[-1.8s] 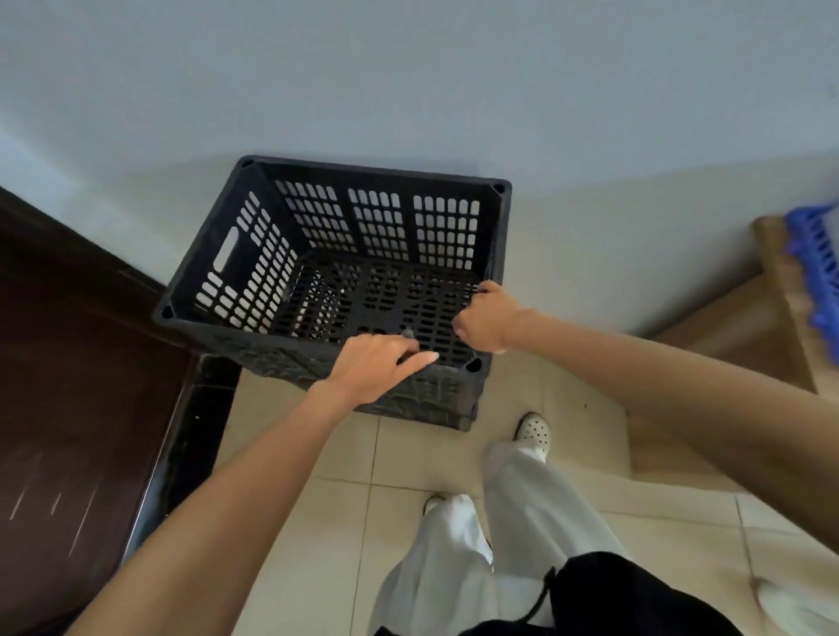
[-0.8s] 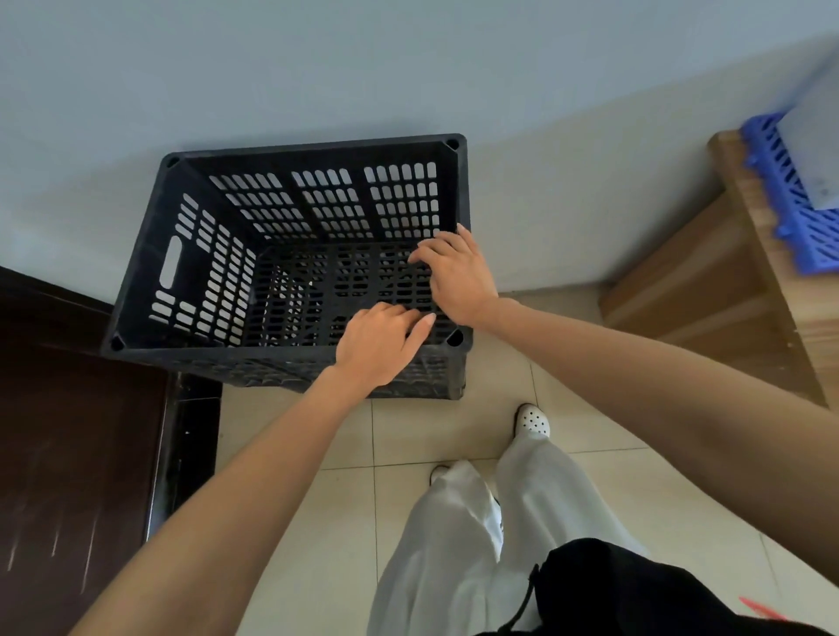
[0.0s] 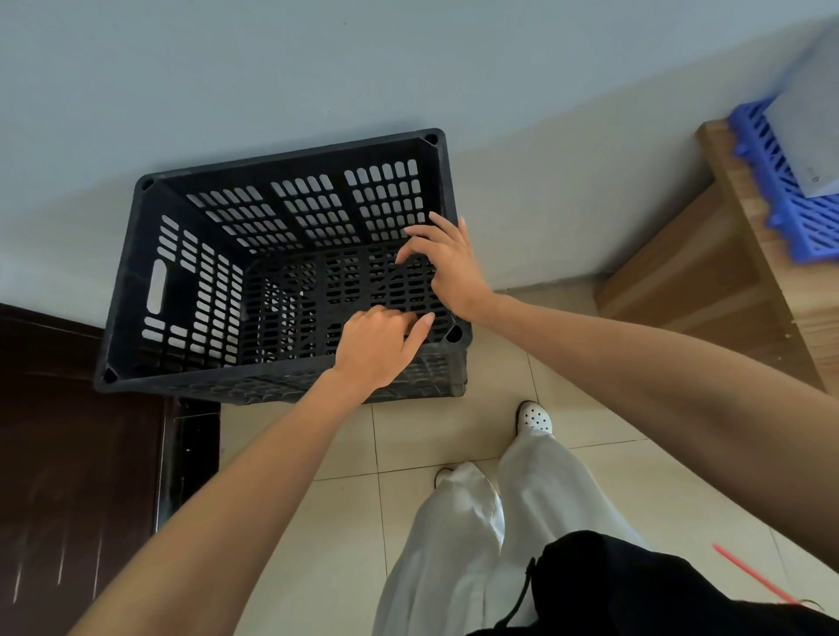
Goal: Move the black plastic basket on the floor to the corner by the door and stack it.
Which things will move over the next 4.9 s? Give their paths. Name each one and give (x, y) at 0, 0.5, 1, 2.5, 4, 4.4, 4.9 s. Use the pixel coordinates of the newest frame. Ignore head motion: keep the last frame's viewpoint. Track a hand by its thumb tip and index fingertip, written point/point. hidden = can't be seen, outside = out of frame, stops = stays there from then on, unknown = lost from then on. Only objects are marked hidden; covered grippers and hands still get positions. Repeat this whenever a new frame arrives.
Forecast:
black plastic basket: (296, 273) (298, 273) (288, 274) (314, 275) (321, 297) (314, 297) (320, 288)
left hand: (427, 314)/(403, 340) (431, 313)/(409, 337) (429, 309)/(417, 321) (346, 193)/(360, 139) (163, 296)/(130, 249) (166, 298)/(132, 249) (166, 302)/(127, 259)
right hand: (446, 269)/(404, 258) (447, 263)/(411, 251) (433, 254)/(409, 225) (415, 172)/(407, 126) (465, 249)/(435, 205) (419, 232)/(386, 181) (128, 274)/(128, 241)

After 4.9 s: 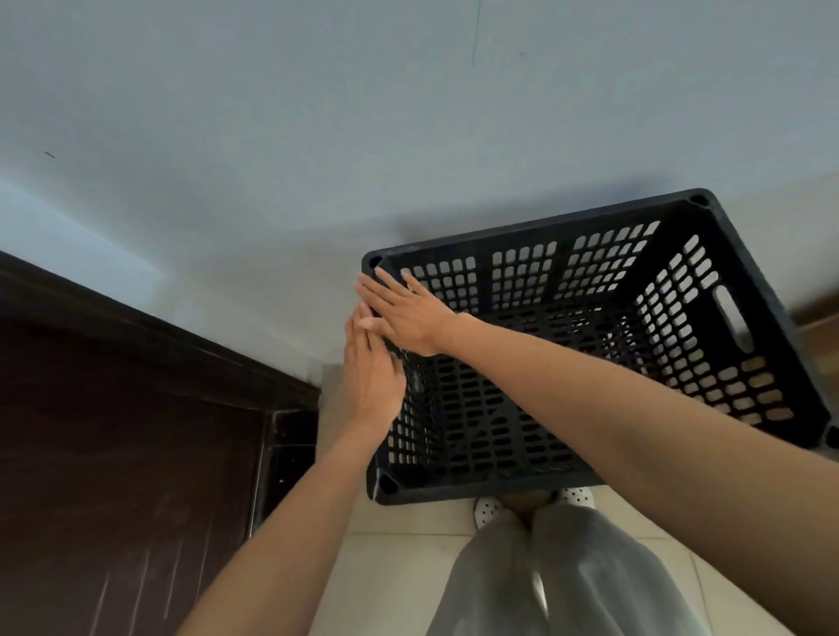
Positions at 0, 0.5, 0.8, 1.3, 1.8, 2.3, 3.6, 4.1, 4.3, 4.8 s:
black plastic basket: (570, 354) (574, 360) (555, 366) (572, 350) (559, 347) (557, 354) (547, 351) (574, 342) (574, 342) hidden
left hand: (388, 352)/(362, 305) (404, 348)/(379, 292) (521, 270)/(532, 213) (582, 275)/(609, 196) (577, 275)/(608, 195) (575, 267)/(605, 197) (583, 266)/(599, 198) outside outside outside
right hand: (366, 322)/(359, 285) (412, 316)/(406, 273) (624, 244)/(640, 193) (689, 258)/(703, 200) (707, 275)/(712, 214) (759, 325)/(766, 251) (743, 328)/(748, 250) outside outside outside

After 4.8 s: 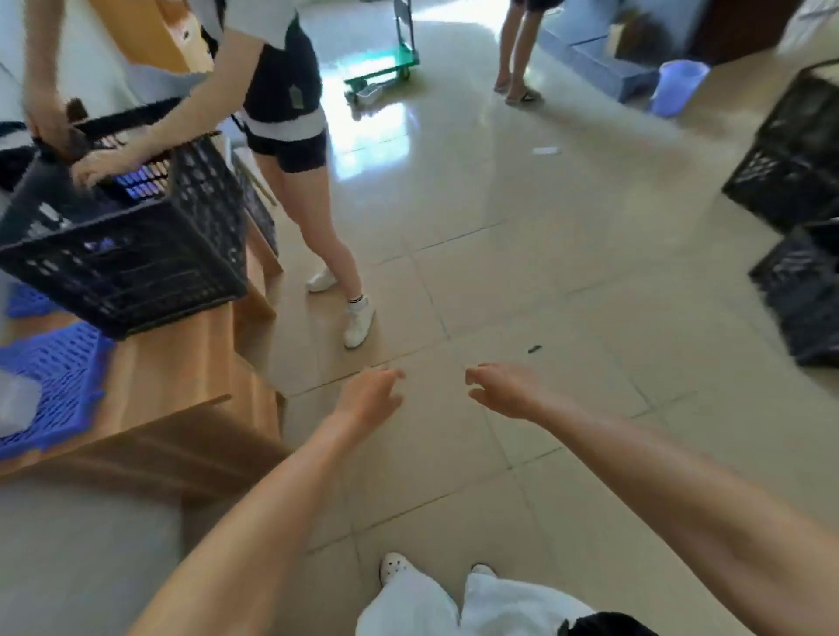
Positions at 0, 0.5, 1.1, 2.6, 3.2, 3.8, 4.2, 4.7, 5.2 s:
black plastic basket with white label: (806, 291) (806, 291) (806, 291) outside (804, 331) (833, 302) outside (773, 236) (642, 298)
left hand: (399, 394)/(403, 372) (606, 268)/(612, 261) (831, 227)/(829, 232) outside (828, 266)/(814, 264) outside outside outside (814, 230)/(826, 229)
right hand: (470, 388)/(468, 379) (687, 289)/(686, 288) outside outside outside outside outside outside (768, 154)/(763, 158)

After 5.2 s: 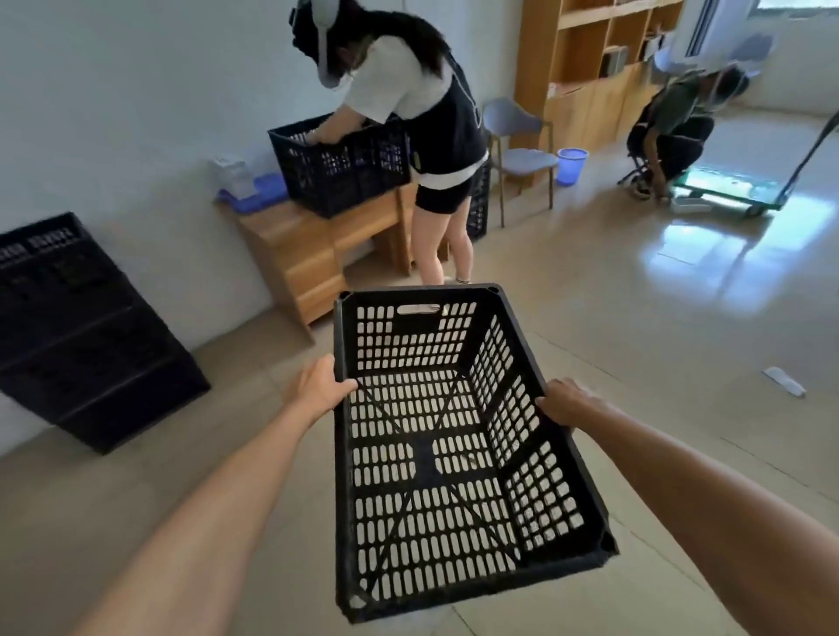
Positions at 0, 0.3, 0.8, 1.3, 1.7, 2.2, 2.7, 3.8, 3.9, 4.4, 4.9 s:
black plastic basket with white label: (452, 446) (346, 380) (206, 284) (67, 220) (17, 201) outside outside outside outside outside outside
left hand: (353, 384)/(343, 380) (247, 340)/(230, 341) (89, 266)/(72, 274) outside outside outside outside outside outside outside outside
right hand: (541, 398)/(552, 407) (410, 329)/(421, 333) (256, 233)/(264, 233) (103, 155)/(112, 157) (24, 136)/(35, 140) outside outside outside outside outside outside

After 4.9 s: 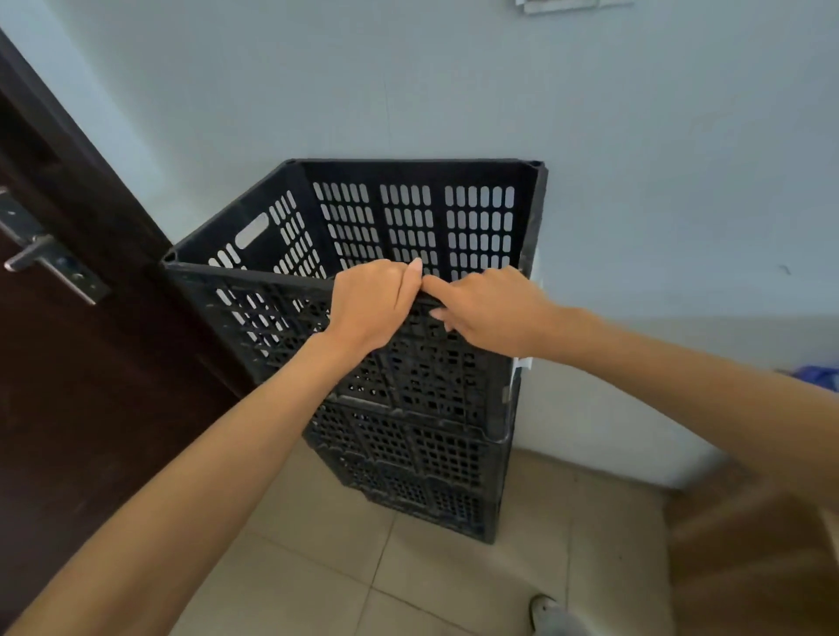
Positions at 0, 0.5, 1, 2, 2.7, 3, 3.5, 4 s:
black plastic basket with white label: (380, 288) (372, 289) (384, 277) (401, 281) (381, 278) (374, 282) (381, 280) (400, 277)
left hand: (413, 259)/(400, 292) (424, 271)/(432, 261) (536, 189)/(524, 177) (486, 203)/(459, 168) (251, 226)/(234, 182) (256, 240)/(242, 188) (253, 233)/(233, 188) (255, 231)/(234, 184)
right hand: (425, 309)/(412, 271) (423, 314)/(421, 272) (529, 197)/(515, 189) (491, 173)/(468, 148) (246, 214)/(235, 171) (244, 232)/(231, 181) (250, 236)/(233, 179) (279, 231)/(277, 191)

